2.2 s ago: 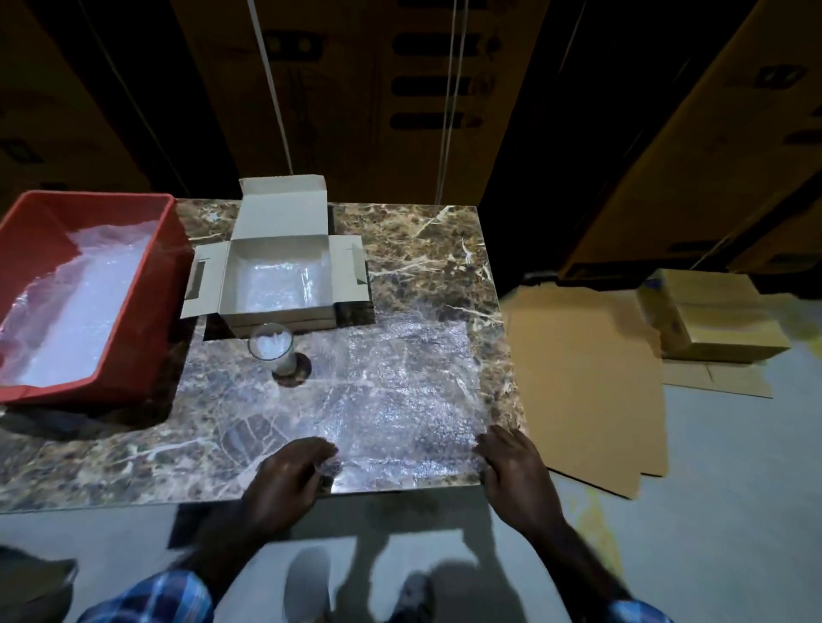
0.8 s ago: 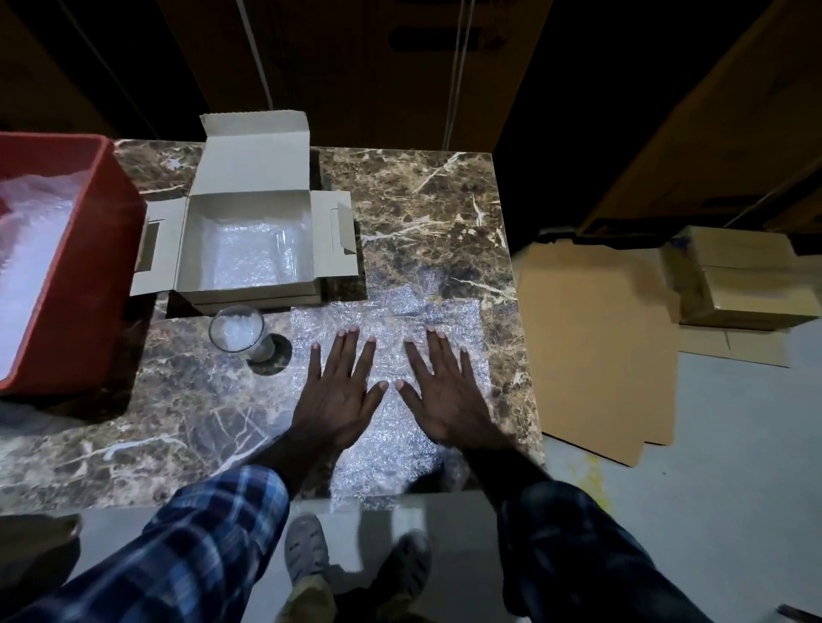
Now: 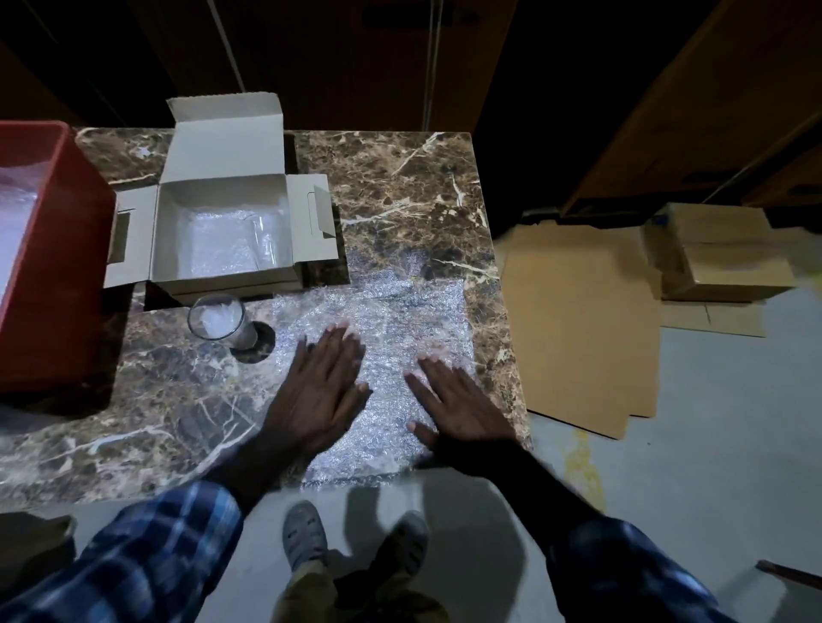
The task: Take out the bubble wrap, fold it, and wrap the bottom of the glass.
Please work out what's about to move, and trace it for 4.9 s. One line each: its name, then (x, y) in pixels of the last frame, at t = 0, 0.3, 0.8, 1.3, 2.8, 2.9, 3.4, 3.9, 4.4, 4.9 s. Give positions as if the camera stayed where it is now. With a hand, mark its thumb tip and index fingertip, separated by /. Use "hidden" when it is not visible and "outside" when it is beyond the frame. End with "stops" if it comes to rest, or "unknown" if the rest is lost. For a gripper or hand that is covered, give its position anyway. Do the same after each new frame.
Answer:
clear bubble wrap sheet: (383, 379) (383, 379) (380, 377) (378, 363) (376, 392) stops
left hand: (364, 386)/(357, 339) (324, 440)/(322, 393) (321, 481)/(335, 462) (296, 385)/(296, 394) (283, 359)/(271, 348) (286, 358)/(270, 343) (280, 363)/(262, 353) (355, 399)/(355, 363) (321, 401)/(306, 358) (326, 413)/(314, 366)
right hand: (411, 417)/(412, 367) (448, 458)/(453, 407) (475, 453)/(470, 453) (466, 378)/(467, 391) (465, 361)/(467, 366) (463, 362)/(467, 367) (459, 365)/(479, 354) (374, 394)/(386, 362) (428, 389)/(459, 355) (422, 403)/(452, 361)

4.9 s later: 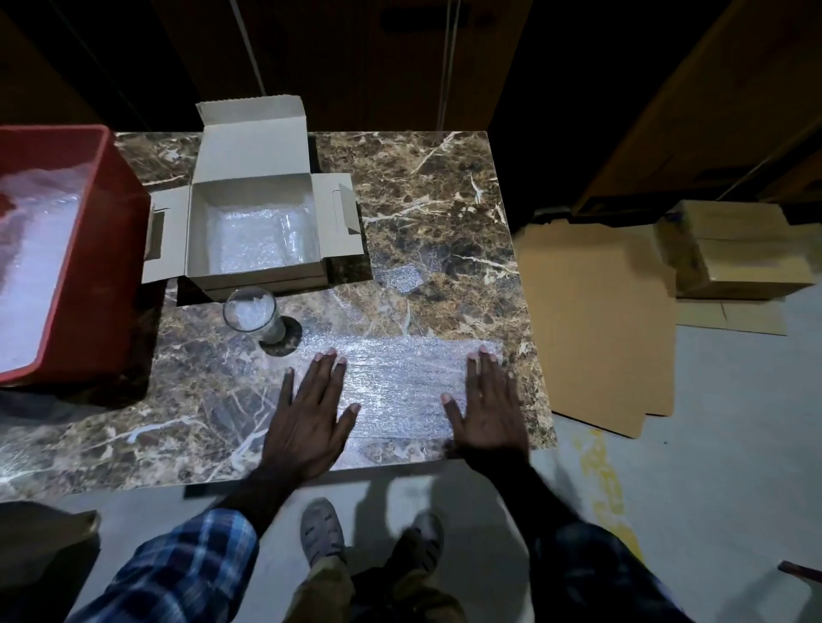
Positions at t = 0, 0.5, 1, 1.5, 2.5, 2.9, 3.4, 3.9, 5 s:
clear bubble wrap sheet: (399, 388) (399, 388) (397, 386) (396, 381) (403, 368) (413, 362) (411, 377) (403, 378) (429, 375)
left hand: (353, 404)/(340, 360) (385, 449)/(383, 407) (379, 433)/(385, 411) (379, 431)/(380, 417) (398, 443)/(395, 425) (343, 421)/(352, 407) (326, 451)/(364, 399) (328, 413)/(347, 391) (410, 329)/(398, 333)
right hand: (447, 395)/(475, 354) (428, 439)/(427, 418) (432, 427)/(429, 418) (463, 413)/(462, 407) (417, 429)/(414, 425) (435, 420)/(427, 405) (404, 466)/(376, 428) (402, 431)/(412, 456) (472, 377)/(471, 404)

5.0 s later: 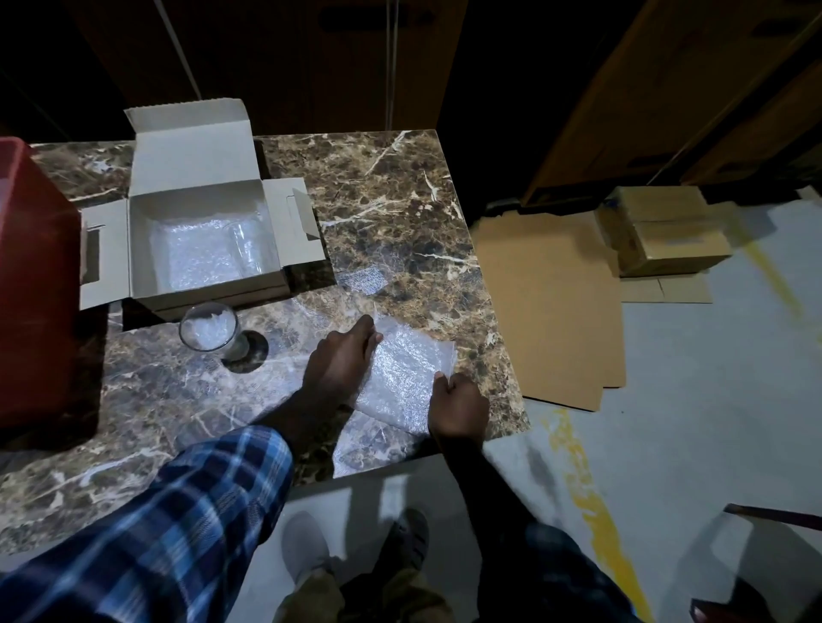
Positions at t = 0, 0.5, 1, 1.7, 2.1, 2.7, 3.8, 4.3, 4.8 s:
clear bubble wrap sheet: (403, 375) (402, 370) (404, 374) (398, 365) (341, 379) (328, 398) (335, 392) stops
left hand: (380, 331)/(368, 336) (387, 348)/(386, 326) (371, 375)/(362, 334) (363, 405)/(376, 379) (297, 404)/(302, 384) (291, 396)/(286, 414) (303, 382)/(303, 363) (310, 413)/(302, 368) (315, 417)/(303, 368)
right hand: (445, 372)/(446, 398) (423, 371)/(427, 348) (419, 392)/(457, 365) (400, 413)/(400, 394) (364, 440)/(357, 397) (363, 427)/(362, 435) (367, 394)/(372, 379) (357, 421)/(387, 387) (364, 420)/(381, 389)

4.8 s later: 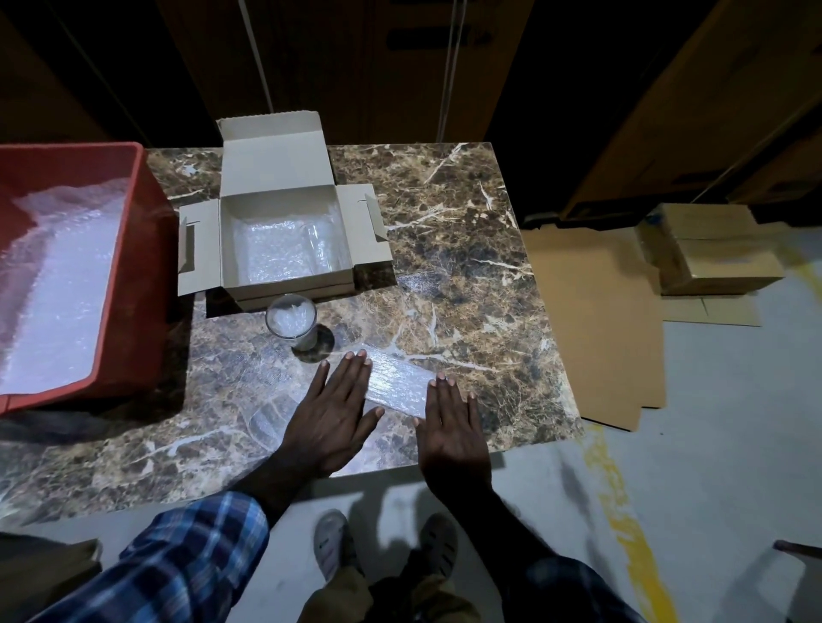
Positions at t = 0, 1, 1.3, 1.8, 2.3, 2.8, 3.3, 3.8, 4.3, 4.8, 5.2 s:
clear bubble wrap sheet: (399, 383) (404, 378) (403, 371) (399, 369) (394, 368) (399, 368) (403, 367) (404, 366) (394, 366) (368, 366) (362, 372)
left hand: (377, 408)/(366, 362) (385, 403)/(388, 389) (380, 371)/(379, 383) (364, 361)/(352, 374) (361, 362)/(353, 364) (384, 397)/(373, 362) (402, 408)/(396, 370) (404, 409)/(391, 371) (392, 416)/(387, 376) (357, 405)/(360, 373) (354, 401)/(343, 356)
right hand: (423, 414)/(439, 386) (440, 397)/(434, 391) (430, 387)/(432, 368) (432, 361)/(441, 356) (417, 401)/(402, 364) (426, 393)/(425, 359) (437, 368)/(455, 368) (441, 368)/(445, 374) (395, 368)/(417, 359) (389, 380)/(389, 370) (385, 386)/(377, 377)

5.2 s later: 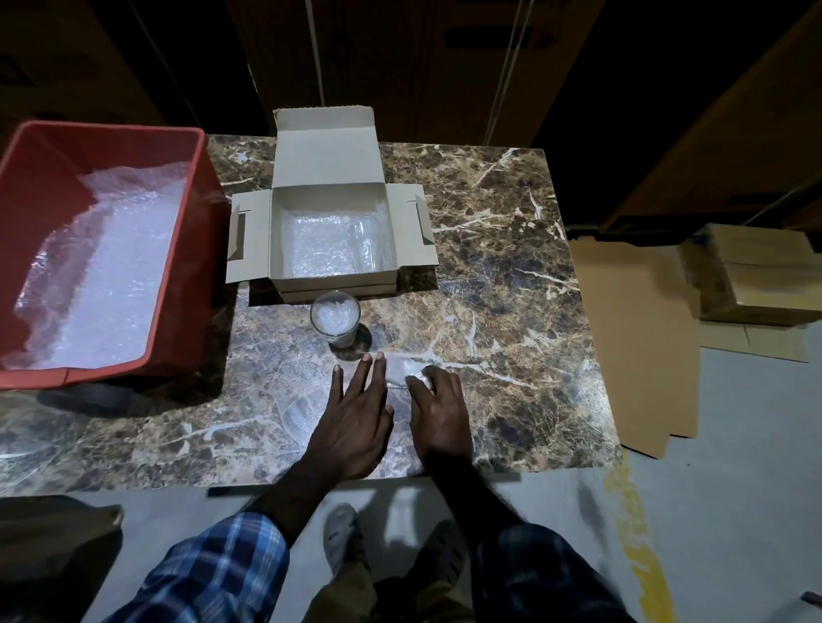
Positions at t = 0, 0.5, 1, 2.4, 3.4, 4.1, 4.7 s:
clear bubble wrap sheet: (398, 375) (403, 377) (406, 374) (398, 386) (331, 316) stops
left hand: (389, 404)/(380, 357) (389, 414)/(385, 372) (396, 381)/(390, 387) (381, 382)/(385, 386) (318, 318)/(320, 311) (324, 316)/(318, 309) (326, 315)/(317, 313)
right hand: (419, 391)/(413, 381) (418, 396)/(406, 384) (415, 380)/(427, 377) (386, 386)/(395, 391) (345, 310)/(351, 301) (348, 309)/(343, 298) (344, 315)/(346, 299)

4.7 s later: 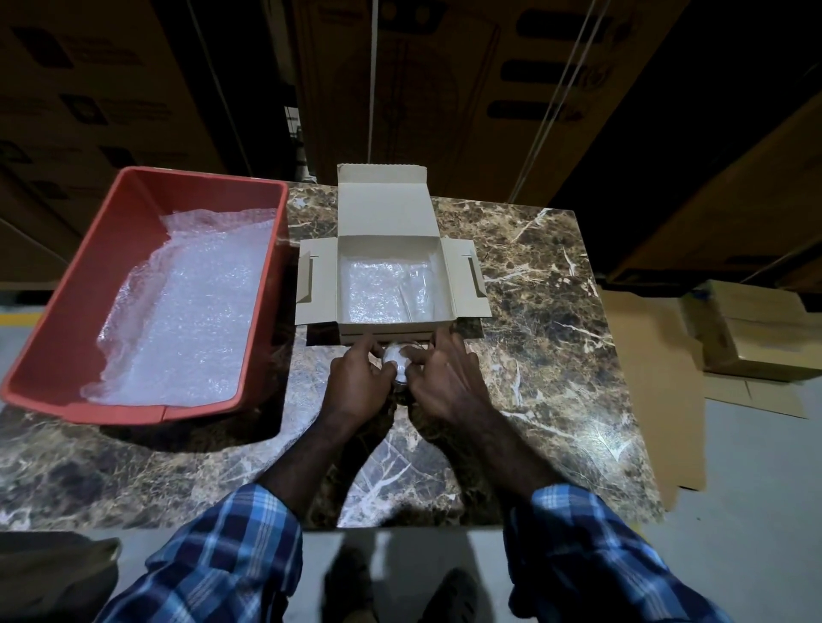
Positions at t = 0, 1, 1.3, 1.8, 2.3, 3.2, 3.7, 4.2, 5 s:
clear bubble wrap sheet: (187, 308) (187, 308) (187, 308) (187, 308) (187, 308) (187, 308) (187, 308) (208, 299) (177, 322)
left hand: (392, 361)/(383, 359) (394, 349)/(385, 360) (387, 359)/(398, 343) (398, 355)/(392, 353) (390, 353)/(386, 347) (349, 351)/(345, 338) (159, 371)/(159, 340) (168, 397)/(186, 357) (128, 306)/(158, 294)
right hand: (409, 362)/(407, 345) (406, 359)/(411, 363) (411, 361)/(410, 335) (413, 356)/(412, 335) (422, 359)/(422, 342) (385, 324)/(386, 306) (179, 341)/(184, 327) (210, 366)/(206, 360) (176, 334)/(173, 288)

